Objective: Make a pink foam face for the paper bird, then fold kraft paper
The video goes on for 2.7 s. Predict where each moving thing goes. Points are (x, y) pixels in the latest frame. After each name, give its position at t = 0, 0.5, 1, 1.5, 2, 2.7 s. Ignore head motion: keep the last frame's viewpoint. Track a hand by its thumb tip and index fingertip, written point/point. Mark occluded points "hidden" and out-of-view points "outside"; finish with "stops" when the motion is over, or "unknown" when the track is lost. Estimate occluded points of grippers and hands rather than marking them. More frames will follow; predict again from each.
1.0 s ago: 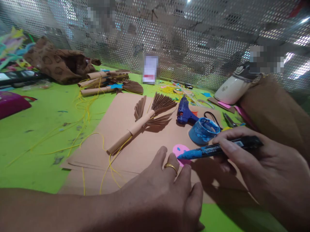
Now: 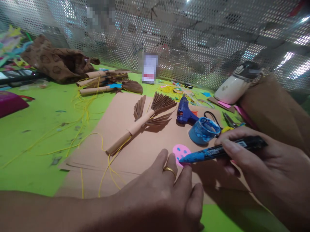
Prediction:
right hand: (222, 142)/(222, 149) (227, 138)/(225, 147) (223, 140)/(221, 147) (224, 143)/(222, 151) (230, 137)/(226, 145) (221, 141)/(218, 147)

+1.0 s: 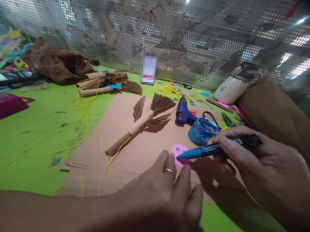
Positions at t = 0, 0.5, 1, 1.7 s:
blue and black paint marker: (219, 148) (221, 151) (225, 147) (220, 150)
left hand: (195, 216)/(196, 185) (194, 211)/(195, 185) (193, 211)/(196, 184) (193, 207)/(194, 184)
right hand: (221, 140)/(219, 147) (221, 143)/(220, 150) (228, 137)/(224, 144) (218, 140)/(216, 147)

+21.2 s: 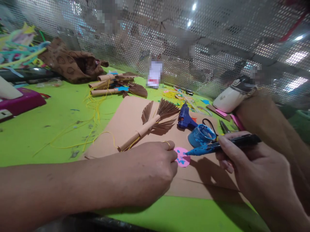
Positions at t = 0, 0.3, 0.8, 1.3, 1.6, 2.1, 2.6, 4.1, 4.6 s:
blue and black paint marker: (223, 146) (219, 149) (220, 148) (231, 148) (230, 147) (233, 147) (228, 148) (218, 148) (216, 149)
right hand: (220, 139)/(222, 144) (215, 145)/(215, 147) (216, 146)/(215, 147) (227, 141)/(226, 143) (225, 141)/(225, 144) (227, 141)/(227, 146) (222, 143)/(222, 148) (212, 143)/(214, 149) (212, 144)/(213, 150)

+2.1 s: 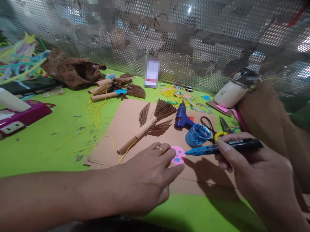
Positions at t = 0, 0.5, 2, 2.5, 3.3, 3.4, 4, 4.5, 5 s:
blue and black paint marker: (223, 148) (219, 149) (209, 149) (208, 150) (207, 150) (208, 150) (216, 143) (207, 147) (207, 146)
left hand: (170, 182)/(178, 172) (170, 181)/(181, 168) (167, 189)/(180, 169) (168, 187)/(181, 169) (167, 185)/(181, 168) (168, 184)/(182, 167) (169, 183)/(181, 168) (170, 186)/(181, 166) (171, 186)/(181, 165)
right hand: (218, 142)/(219, 147) (213, 144)/(214, 148) (204, 144)/(207, 149) (204, 146)/(206, 150) (202, 144)/(205, 151) (203, 144)/(206, 150) (212, 138)/(212, 141) (205, 143)/(205, 146) (204, 144)/(204, 146)

